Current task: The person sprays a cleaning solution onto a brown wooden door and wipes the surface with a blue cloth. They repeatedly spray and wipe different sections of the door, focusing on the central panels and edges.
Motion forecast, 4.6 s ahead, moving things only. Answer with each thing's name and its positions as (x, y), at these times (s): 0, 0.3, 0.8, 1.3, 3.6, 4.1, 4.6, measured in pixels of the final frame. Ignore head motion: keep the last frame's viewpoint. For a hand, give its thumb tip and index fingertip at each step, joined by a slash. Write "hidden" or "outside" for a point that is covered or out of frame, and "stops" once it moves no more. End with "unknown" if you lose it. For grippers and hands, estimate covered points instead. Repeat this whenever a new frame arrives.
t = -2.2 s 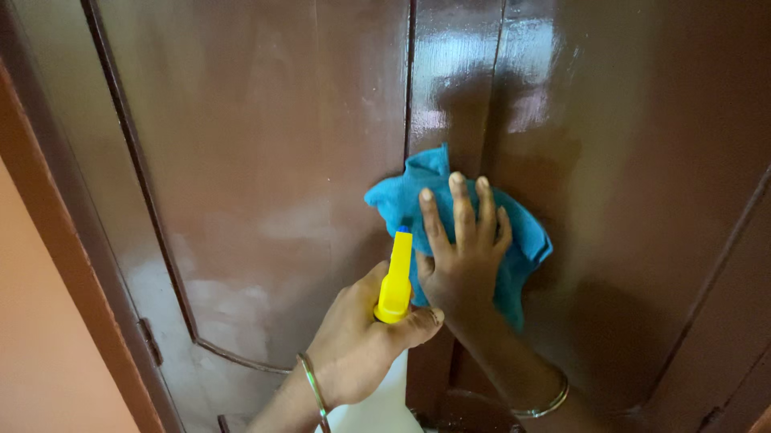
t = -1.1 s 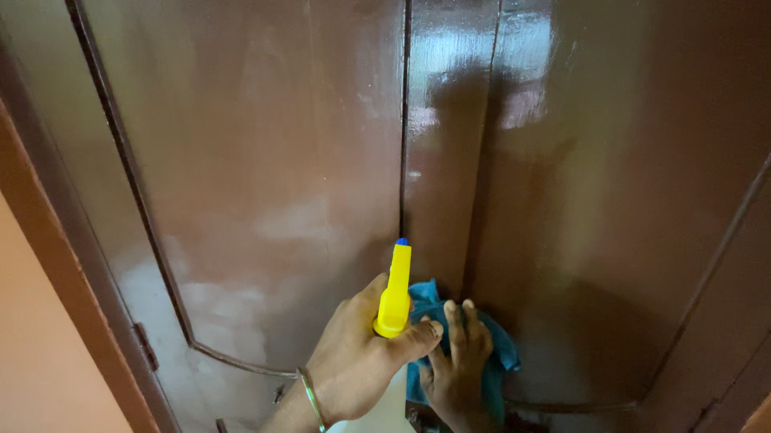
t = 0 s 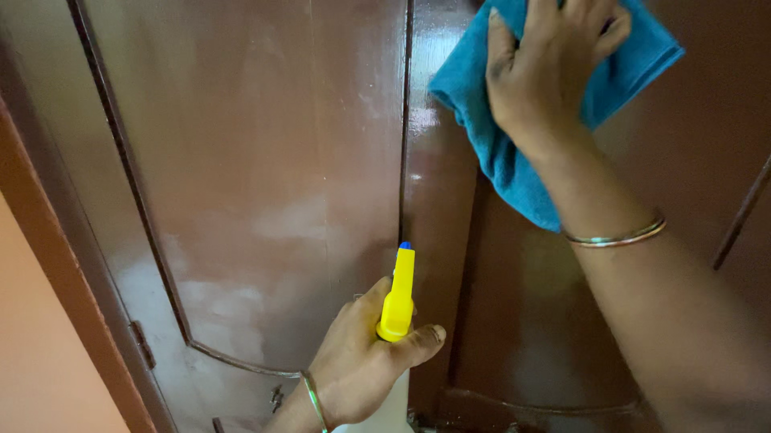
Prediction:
white spray bottle with yellow nozzle: (393, 382) (395, 386) (395, 388) (384, 390) (368, 408) (365, 402) (358, 405)
blue cloth: (542, 84) (548, 102) (524, 157) (499, 229) hidden hidden (506, 257)
left hand: (439, 332)/(412, 312) (444, 334)/(410, 320) (444, 339)/(414, 313) (437, 338)/(409, 321) (424, 305)/(394, 291) (428, 305)/(400, 290) (422, 314)/(393, 297)
right hand: (490, 19)/outside (492, 36)/outside (474, 122)/(514, 63) (458, 207)/(484, 159) unknown

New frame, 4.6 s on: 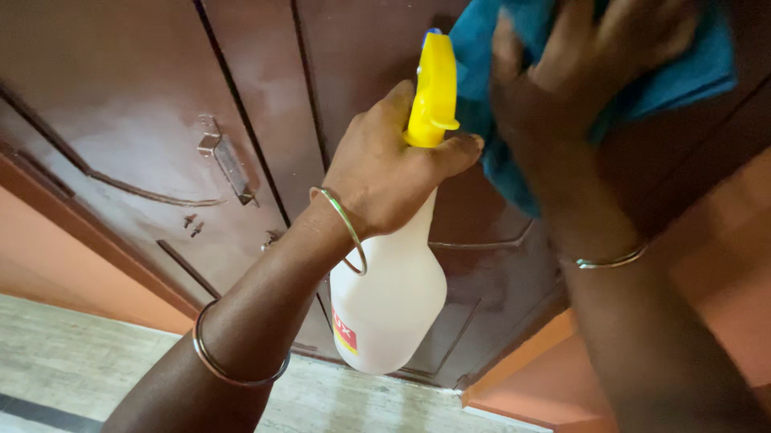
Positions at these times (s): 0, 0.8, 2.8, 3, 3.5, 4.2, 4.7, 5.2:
white spray bottle with yellow nozzle: (395, 247) (390, 260) (386, 261) (386, 261) (389, 266) (397, 265) (399, 261) (411, 232)
blue cloth: (578, 72) (497, 206) hidden (722, 20) (609, 161) (508, 240) (487, 231) (476, 207)
left hand: (474, 143)/(430, 129) (467, 144)/(419, 135) (461, 152)/(409, 152) (461, 154)/(412, 152) (459, 158)/(414, 154) (465, 159)/(415, 157) (459, 157)/(416, 153) (456, 148)/(413, 142)
right hand: (517, 14)/outside (462, 208)/(477, 175) unknown

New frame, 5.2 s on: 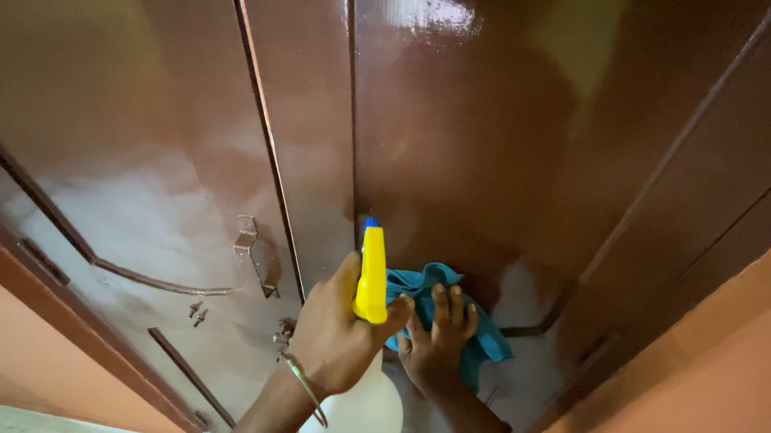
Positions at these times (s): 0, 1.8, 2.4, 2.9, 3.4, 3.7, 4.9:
white spray bottle with yellow nozzle: (364, 375) (352, 402) (353, 405) (357, 407) (363, 413) stops
blue cloth: (440, 319) (513, 144) (479, 277) (475, 317) (505, 259) (531, 184) hidden
left hand: (404, 302)/(372, 290) (410, 305)/(367, 293) (411, 301)/(374, 284) (410, 300)/(371, 292) (423, 308)/(380, 293) (424, 304)/(380, 293) (424, 301)/(381, 293)
right hand: (401, 325)/(405, 299) (453, 100)/(459, 52) (420, 274)/(425, 238) (433, 314)/(429, 288) (453, 250)/(462, 209) (477, 158)/(492, 92) unknown

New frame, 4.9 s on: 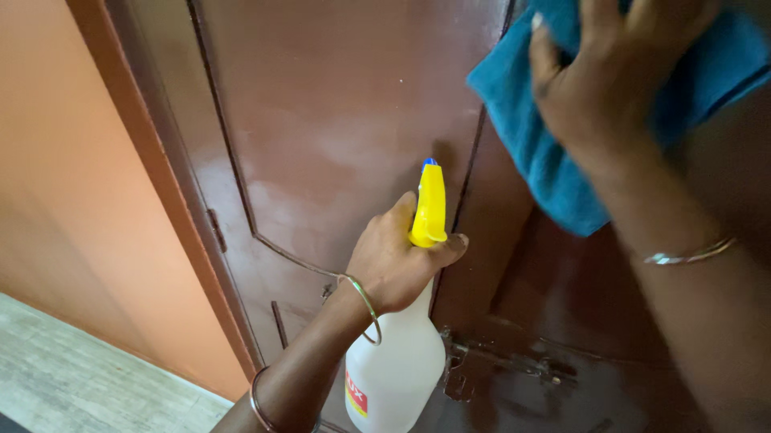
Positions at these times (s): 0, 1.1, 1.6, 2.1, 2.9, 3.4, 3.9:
blue cloth: hidden (490, 287) (487, 299) (523, 193) hidden hidden (698, 66)
left hand: (462, 241)/(422, 234) (458, 245)/(423, 236) (457, 249)/(424, 239) (462, 247)/(424, 239) (474, 234)/(433, 230) (474, 235)/(437, 226) (474, 237)/(431, 232)

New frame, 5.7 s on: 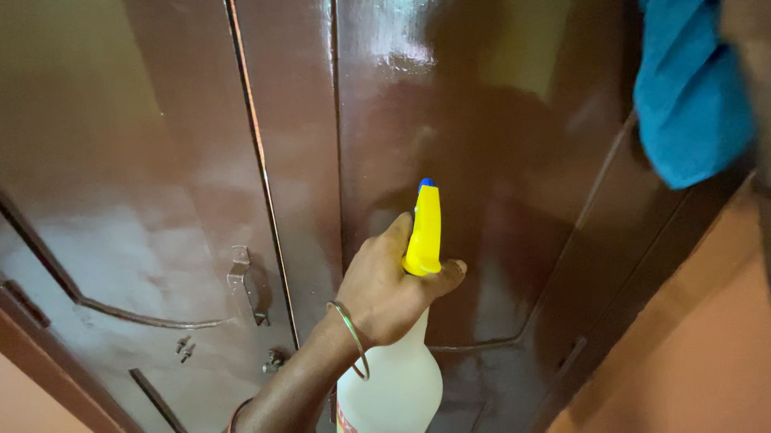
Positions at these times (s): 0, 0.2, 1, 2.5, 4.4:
blue cloth: hidden (653, 101) (607, 240) (572, 282) (626, 67)

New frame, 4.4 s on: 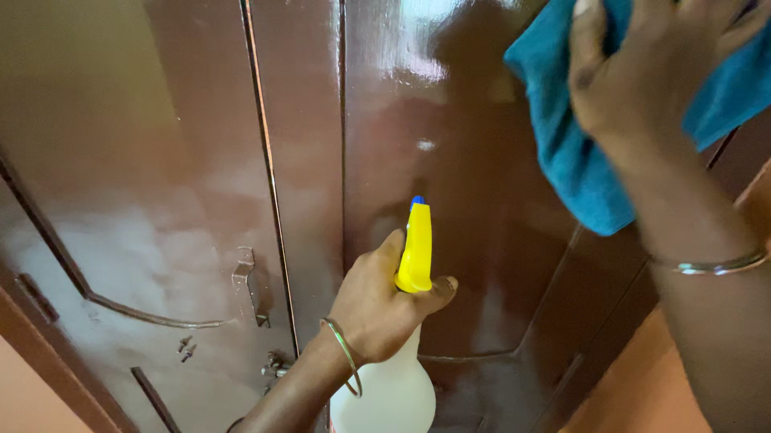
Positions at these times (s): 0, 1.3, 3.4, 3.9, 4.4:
white spray bottle with yellow nozzle: (392, 366) (406, 362) (406, 353) (395, 358) (383, 363)
blue cloth: (626, 90) (522, 235) hidden hidden (521, 138)
right hand: (601, 28)/outside (480, 238)/(474, 205) unknown

